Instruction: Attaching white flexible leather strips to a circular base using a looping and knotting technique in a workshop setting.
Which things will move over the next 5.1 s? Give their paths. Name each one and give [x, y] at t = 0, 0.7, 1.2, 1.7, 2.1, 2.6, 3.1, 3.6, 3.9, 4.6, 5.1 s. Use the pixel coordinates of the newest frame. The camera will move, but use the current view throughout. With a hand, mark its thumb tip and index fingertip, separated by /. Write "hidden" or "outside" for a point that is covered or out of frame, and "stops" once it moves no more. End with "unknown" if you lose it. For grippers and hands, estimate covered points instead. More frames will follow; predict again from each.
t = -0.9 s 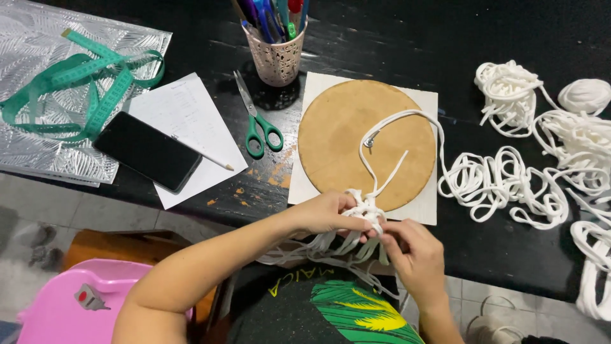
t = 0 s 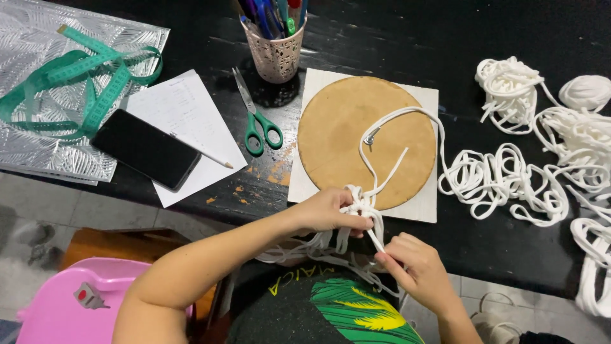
knotted white strip piece: [364, 209] [368, 208] [368, 211] [370, 210] [366, 210] [372, 210] [377, 209] [378, 211] stops
left hand: [371, 227]/[366, 229] [377, 223]/[359, 229] [374, 228]/[373, 218] [381, 223]/[372, 222] [375, 222]/[370, 217] [373, 212]/[365, 217] [379, 221]/[369, 216] [375, 226]/[378, 211] [375, 225]/[377, 208] [364, 217]/[363, 212] [347, 209]/[348, 210]
right hand: [380, 255]/[386, 267] [375, 233]/[368, 244] [382, 222]/[380, 226] [396, 217]/[395, 232] [396, 212]/[391, 223] [391, 203]/[395, 196] [362, 240]/[356, 247] [353, 250]/[350, 260] [351, 257]/[363, 272] [367, 215]/[370, 205] [361, 220]/[371, 215]

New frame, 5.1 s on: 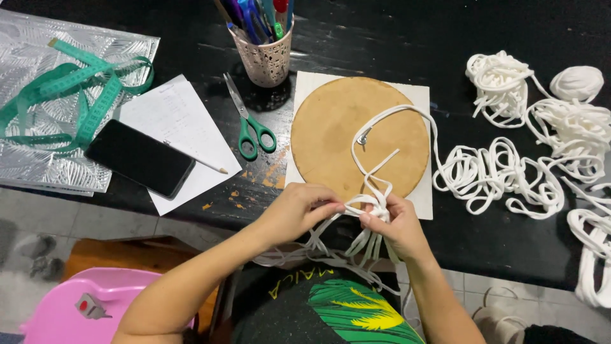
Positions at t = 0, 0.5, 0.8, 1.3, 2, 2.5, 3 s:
knotted white strip piece: [377, 212] [369, 216] [368, 219] [366, 218] [366, 215] [375, 215] [370, 213]
left hand: [341, 210]/[343, 211] [352, 210]/[355, 213] [367, 223]/[366, 215] [364, 221]/[364, 208] [369, 214]/[371, 205] [374, 213]/[376, 207] [372, 213]/[373, 215]
right hand: [357, 220]/[367, 215] [374, 203]/[370, 197] [367, 210]/[376, 175] [360, 204]/[372, 158] [364, 182]/[377, 169] [368, 182]/[382, 172] [369, 181]/[371, 169]

